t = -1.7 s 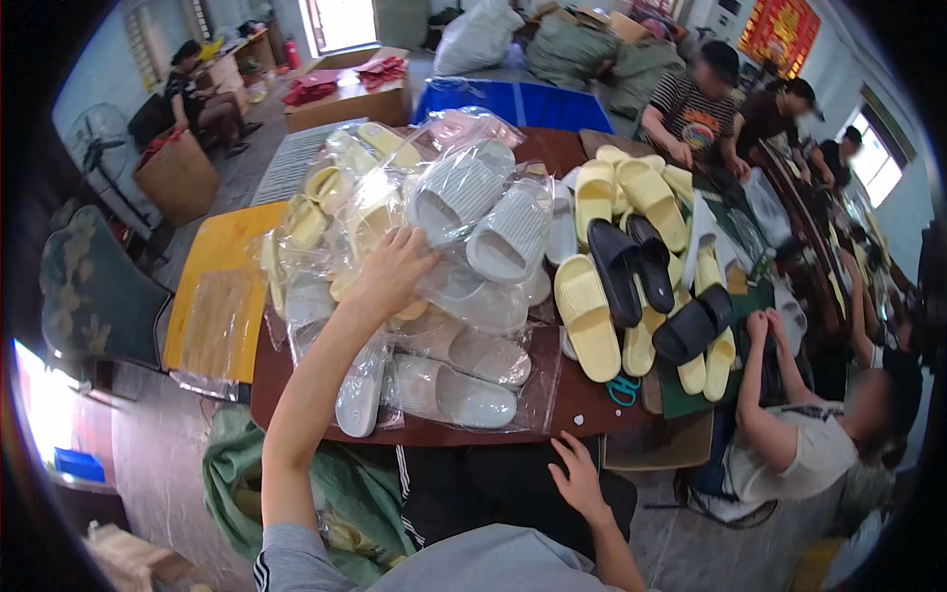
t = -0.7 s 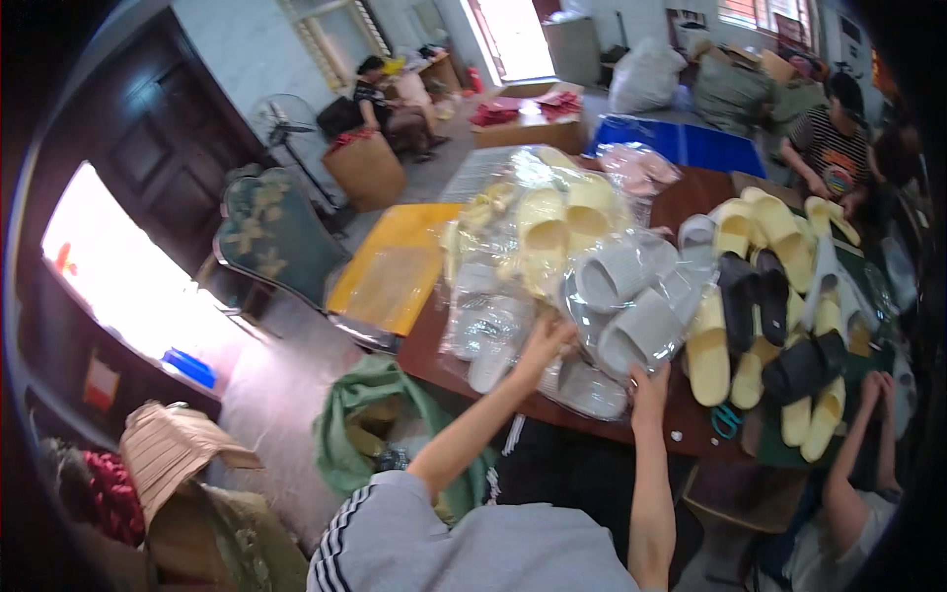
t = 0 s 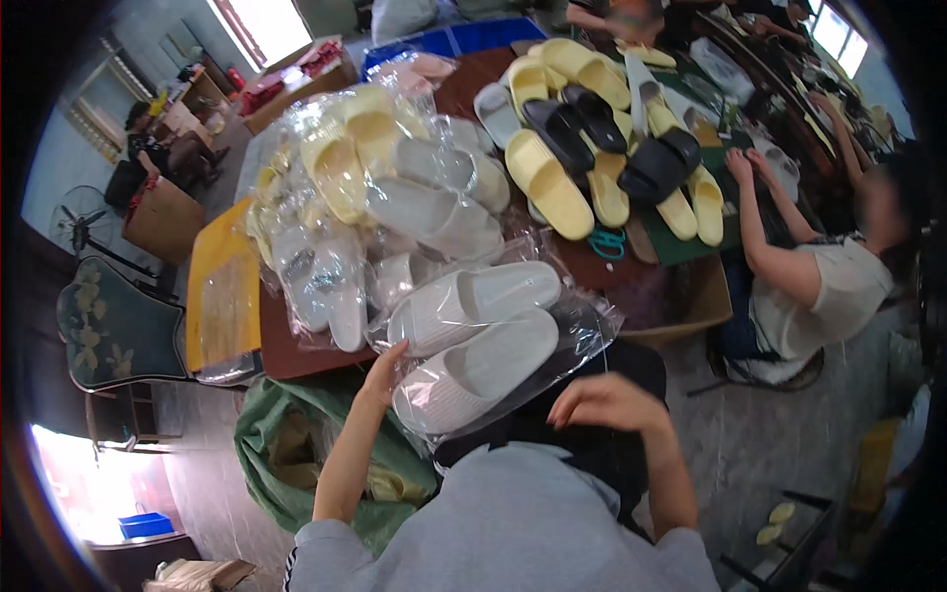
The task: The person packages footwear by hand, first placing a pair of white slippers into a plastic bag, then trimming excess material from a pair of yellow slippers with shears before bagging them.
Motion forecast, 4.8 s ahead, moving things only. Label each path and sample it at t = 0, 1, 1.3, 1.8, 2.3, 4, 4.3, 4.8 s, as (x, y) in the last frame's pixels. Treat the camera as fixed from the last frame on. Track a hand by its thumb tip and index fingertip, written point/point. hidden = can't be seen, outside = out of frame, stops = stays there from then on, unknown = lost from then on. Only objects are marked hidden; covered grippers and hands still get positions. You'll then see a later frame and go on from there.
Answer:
pair of pale grey slippers: (476, 340) (518, 365) (515, 363) (514, 355) (512, 349) (597, 324) (664, 242) (604, 100)
clear plastic bag: (491, 343) (517, 365) (517, 362) (516, 354) (509, 349) (489, 352) stops
left hand: (404, 338)/(421, 339) (441, 347)/(452, 341) (450, 346)/(455, 331) (448, 340)/(467, 340) (448, 336)/(465, 336) (383, 333)/(388, 337) (389, 342)/(397, 349) (399, 342)/(406, 346)
right hand: (568, 413)/(555, 410) (605, 384)/(611, 366) (596, 349)/(609, 332) (593, 324)/(582, 316) (583, 364)/(609, 305) (658, 352)/(664, 335) (714, 291)/(723, 277) (620, 143)/(652, 130)

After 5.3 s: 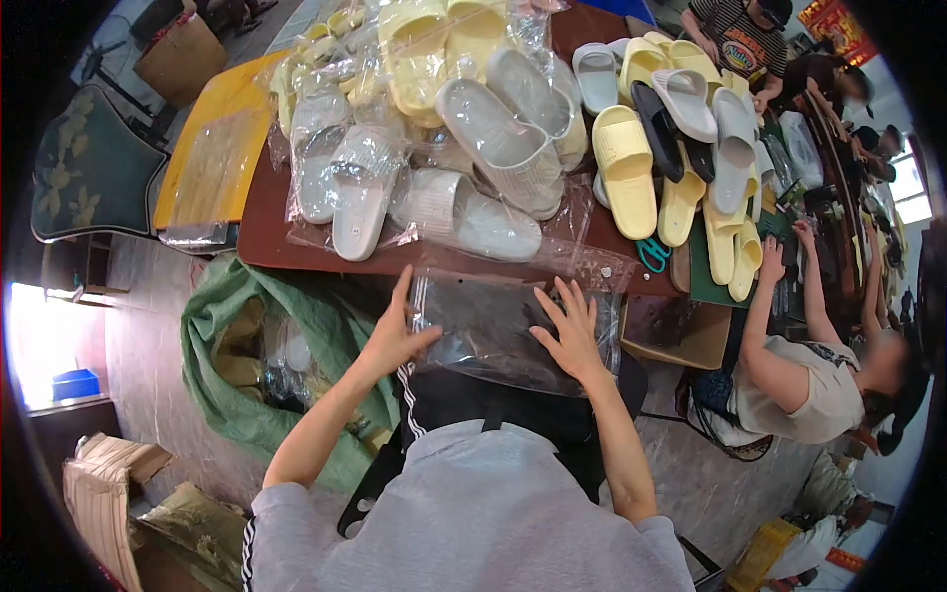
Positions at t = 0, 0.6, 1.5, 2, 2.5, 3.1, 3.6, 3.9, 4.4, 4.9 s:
pair of pale grey slippers: (511, 127) (505, 120) (547, 236) (511, 293) (515, 292) (519, 295) (521, 296) (521, 295) (530, 299) (535, 297)
clear plastic bag: (511, 323) (529, 386) stops
clear plastic bag: (513, 132) (508, 125) (549, 239) (517, 298) (521, 298) (525, 300) (527, 301) (527, 300) (533, 302) (535, 300)
left hand: (433, 331)/(407, 269) (525, 187)/(528, 159) (489, 211)/(510, 211) (500, 273)/(530, 265) (477, 357)/(469, 282) unknown
right hand: (533, 331)/(538, 293) (537, 338)/(549, 302) (545, 329)/(558, 298) (646, 339)/(644, 327) (578, 344)/(596, 305) (625, 353)/(628, 354) (607, 337)/(602, 328) (598, 298)/(608, 272) (597, 317)/(613, 276) (587, 337)/(592, 310)

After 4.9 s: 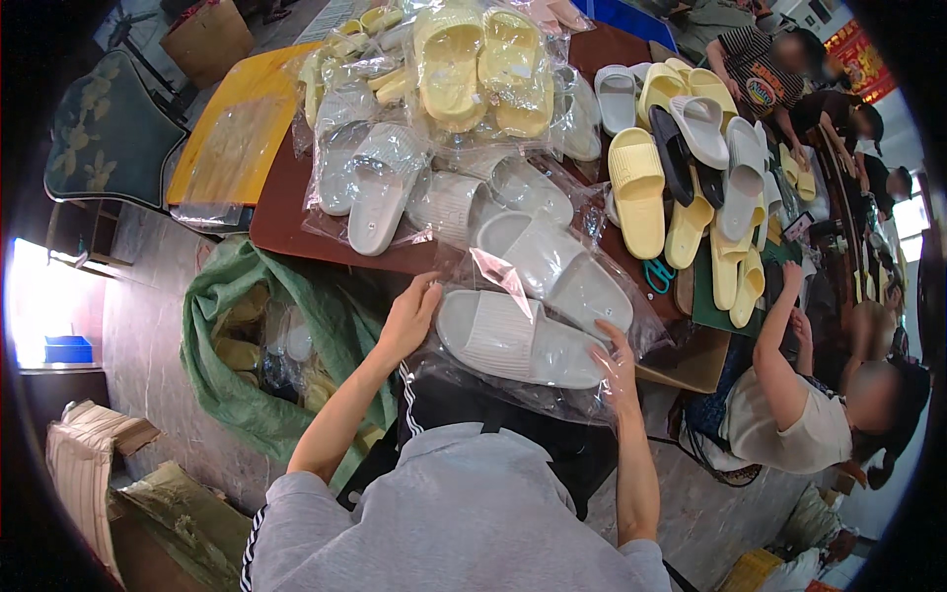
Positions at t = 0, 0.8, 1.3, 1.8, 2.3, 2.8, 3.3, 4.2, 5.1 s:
pair of pale grey slippers: (539, 308) (535, 328) (559, 329) (582, 348) (583, 343) (687, 352) (773, 171) (735, 133) (735, 133)
clear plastic bag: (539, 311) (535, 328) (518, 325) stops
left hand: (438, 289)/(437, 272) (449, 250)/(447, 253) (441, 267)/(428, 266) (424, 299)/(417, 281) (444, 276)/(430, 274) (430, 264)/(421, 254) (427, 305)/(406, 263) (429, 337)/(434, 299) (434, 218)/(464, 214)
right hand: (587, 350)/(594, 324) (596, 354)/(596, 333) (613, 370)/(614, 353) (634, 380)/(635, 366) (633, 374)/(632, 362) (700, 417)/(710, 404) (783, 227)/(792, 218) (545, 354)/(554, 324) (492, 328)/(489, 294)

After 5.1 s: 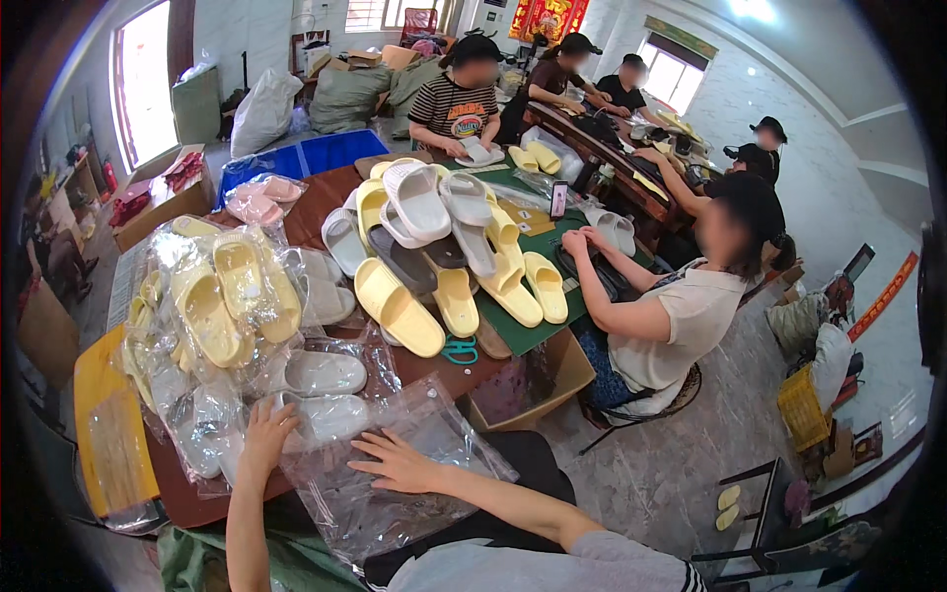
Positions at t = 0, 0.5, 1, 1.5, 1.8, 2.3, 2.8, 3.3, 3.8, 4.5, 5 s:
pair of pale grey slippers: (317, 395) (309, 398) (304, 383) (387, 464) (393, 469) (398, 465) (382, 469) (396, 461) (495, 397) (483, 208) (446, 176)
clear plastic bag: (327, 391) (319, 396) (305, 383) (400, 464) (400, 469) (401, 466) (389, 468) (373, 467) (375, 471) (369, 460) (342, 453)
left hand: (278, 436)/(295, 419) (271, 426)/(274, 412) (257, 390)/(256, 378) (380, 511)/(383, 501) (403, 523)/(401, 489) (390, 513)/(363, 477) (366, 506)/(333, 475) (311, 498)/(311, 503) (300, 513)/(300, 517) (325, 523)/(310, 517) (340, 529)/(297, 507)
right hand: (377, 485)/(352, 464) (377, 500)/(350, 478) (382, 489)/(354, 467) (497, 415)/(489, 408) (490, 424)/(479, 422) (459, 430)/(461, 416) (457, 466)/(445, 445) (469, 452)/(461, 437) (561, 399)/(558, 385) (519, 235)/(518, 222) (468, 194)/(479, 173)

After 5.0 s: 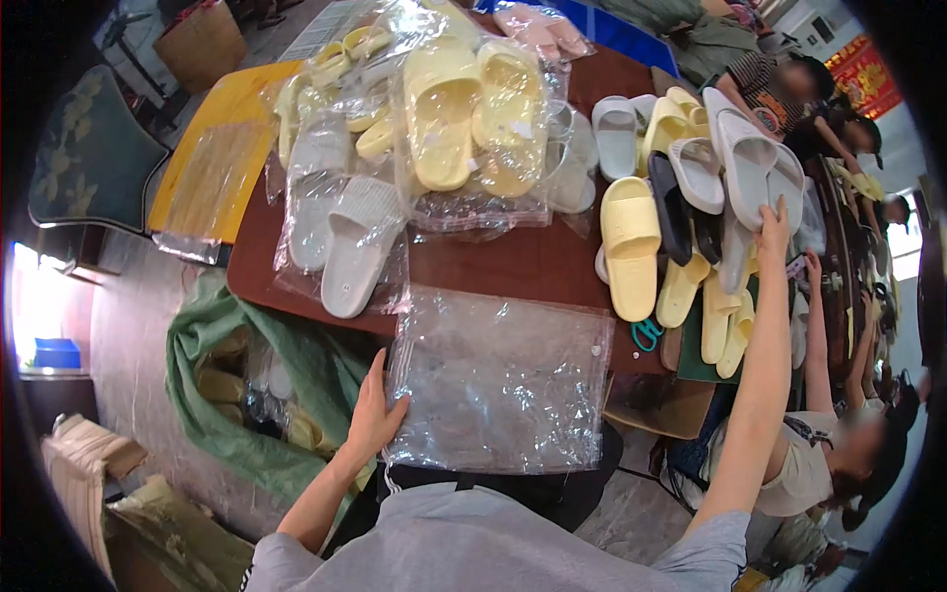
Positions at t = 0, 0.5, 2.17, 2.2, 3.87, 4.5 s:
pair of pale grey slippers: (761, 173) (765, 191) (765, 212) stops
pair of pale grey slippers: (340, 232) (340, 232) (300, 195) (298, 197) (487, 346) (472, 342)
clear plastic bag: (499, 380) (482, 416) (480, 497) stops
clear plastic bag: (340, 232) (340, 232) (297, 198) (296, 200) (486, 331) (474, 326)
left hand: (405, 403)/(380, 353) (413, 406)/(420, 371) (264, 190)/(273, 172) (254, 181)/(263, 162) (393, 331)/(371, 293) (384, 312)/(371, 306)
right hand: (761, 205)/(778, 194) (742, 267)/(764, 242) (453, 424)/(444, 392) (449, 427)/(439, 394) (560, 383)/(579, 363) (524, 388)/(540, 359)

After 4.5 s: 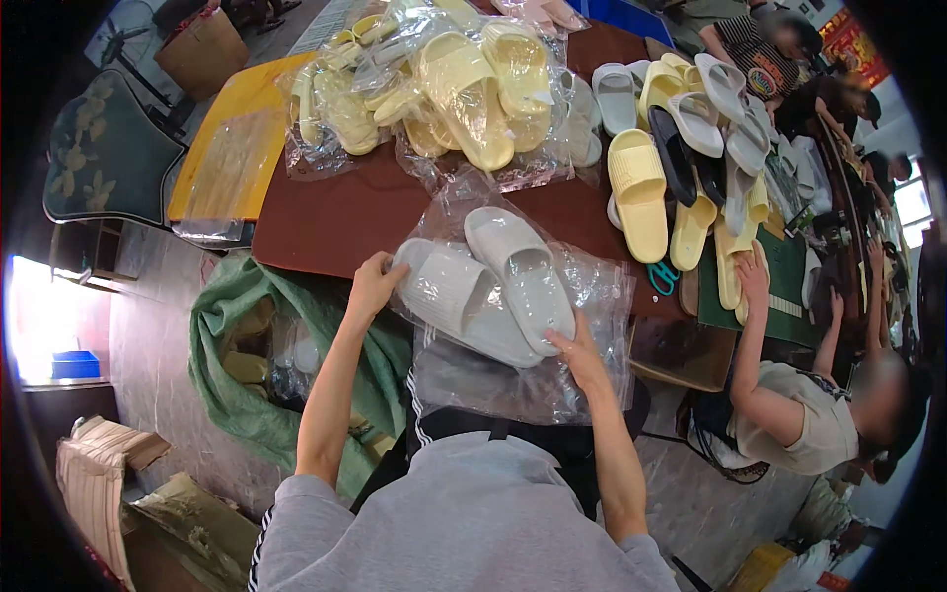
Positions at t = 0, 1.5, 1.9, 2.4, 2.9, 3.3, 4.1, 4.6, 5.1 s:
pair of pale grey slippers: (493, 292) (550, 333) (671, 328) (733, 290) (708, 273) stops
clear plastic bag: (493, 278) (524, 330) (530, 329) (523, 332) stops
bagged pair of yellow slippers: (487, 92) (487, 92) (487, 92) (487, 92) (487, 92) (487, 92) (481, 90) (526, 137) (517, 263)
left hand: (406, 268)/(393, 266) (468, 306)/(462, 272) (469, 310)/(460, 271) (468, 312)/(460, 273) (469, 319)/(458, 277) (472, 315)/(463, 274) (476, 168)/(427, 127) (522, 210)/(520, 160) (593, 423)/(631, 407)
right hand: (546, 332)/(560, 306) (613, 333)/(614, 305) (715, 372)/(728, 348) (717, 321)/(739, 330) (705, 309)/(715, 307) (707, 298)/(697, 304) (493, 410)/(482, 385) (534, 287)/(566, 234) (572, 340)/(576, 308)

